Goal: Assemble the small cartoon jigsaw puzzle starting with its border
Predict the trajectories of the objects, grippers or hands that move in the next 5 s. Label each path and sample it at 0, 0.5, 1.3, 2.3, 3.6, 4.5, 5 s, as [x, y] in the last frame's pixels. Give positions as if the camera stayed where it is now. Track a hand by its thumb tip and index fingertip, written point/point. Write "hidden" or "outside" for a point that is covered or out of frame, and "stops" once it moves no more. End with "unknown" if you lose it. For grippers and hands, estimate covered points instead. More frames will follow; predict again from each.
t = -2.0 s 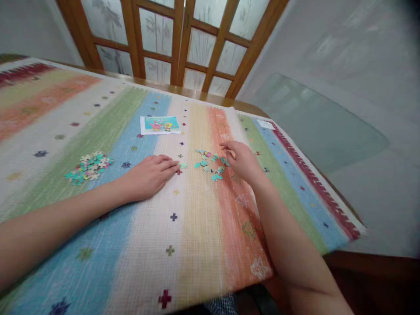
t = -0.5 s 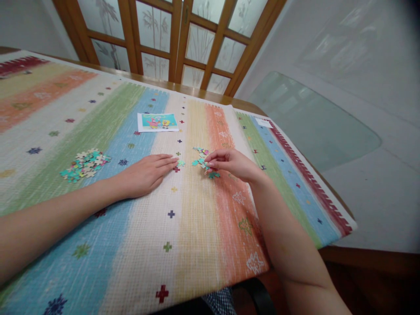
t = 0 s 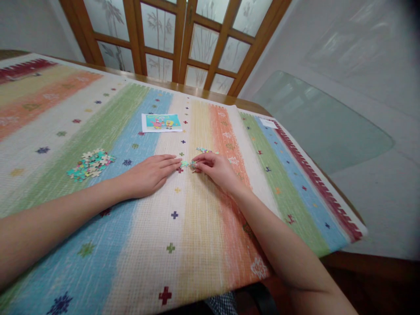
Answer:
turquoise jigsaw piece: [193, 164] [190, 163] [191, 166] [215, 157] hidden hidden hidden
right hand: [193, 164]/[191, 164] [193, 162]/[191, 162] [191, 169]/[193, 166] [218, 153]/[214, 152] [212, 166]/[211, 165] [227, 152]/[224, 157] [229, 155]/[221, 153]

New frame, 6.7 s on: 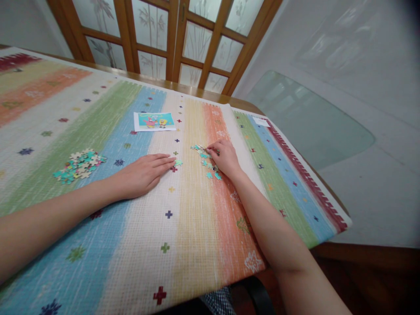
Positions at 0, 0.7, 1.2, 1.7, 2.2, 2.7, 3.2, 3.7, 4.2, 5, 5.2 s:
turquoise border jigsaw piece: hidden hidden hidden hidden [224, 161] [222, 160] [224, 158] [220, 159] [220, 160] [187, 158] [183, 161]
right hand: [209, 149]/[207, 150] [207, 150]/[204, 148] [209, 142]/[205, 145] [219, 140]/[214, 138] [233, 159]/[227, 157] [223, 161]/[222, 159] [227, 160]/[222, 158] [225, 159]/[220, 158] [222, 161]/[223, 162] [189, 160]/[184, 156] [183, 164]/[182, 161]

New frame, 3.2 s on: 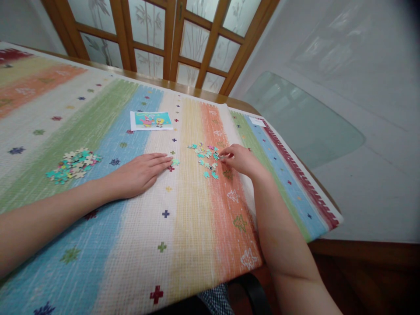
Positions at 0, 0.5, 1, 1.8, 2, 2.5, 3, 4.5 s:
turquoise border jigsaw piece: [221, 157] [217, 158] [217, 159] [184, 157] [180, 161] stops
right hand: [224, 160]/[219, 158] [222, 159]/[217, 157] [219, 161]/[220, 161] [186, 159]/[181, 155] [180, 164]/[179, 161] [182, 166]/[179, 160] [181, 165]/[181, 164] [185, 170]/[183, 171]

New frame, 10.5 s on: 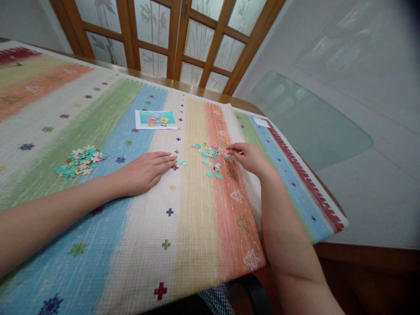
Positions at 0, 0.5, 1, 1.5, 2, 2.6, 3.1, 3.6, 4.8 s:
right hand: [232, 153]/[225, 151] [232, 152]/[225, 151] [232, 153]/[225, 152] [226, 154]/[220, 153] [220, 155]/[216, 153] [214, 156]/[211, 153] [218, 153]/[214, 150] [214, 151]/[210, 149] [214, 151]/[211, 149]

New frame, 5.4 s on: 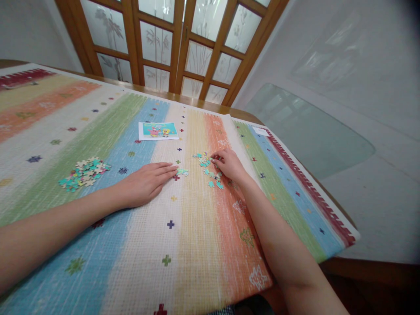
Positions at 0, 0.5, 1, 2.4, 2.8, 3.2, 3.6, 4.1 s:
right hand: [213, 160]/[211, 159] [212, 160]/[213, 160] [212, 155]/[210, 152] [213, 158]/[210, 157] [217, 155]/[214, 153] [228, 150]/[224, 148] [216, 165]/[213, 167] [207, 173]/[209, 175]

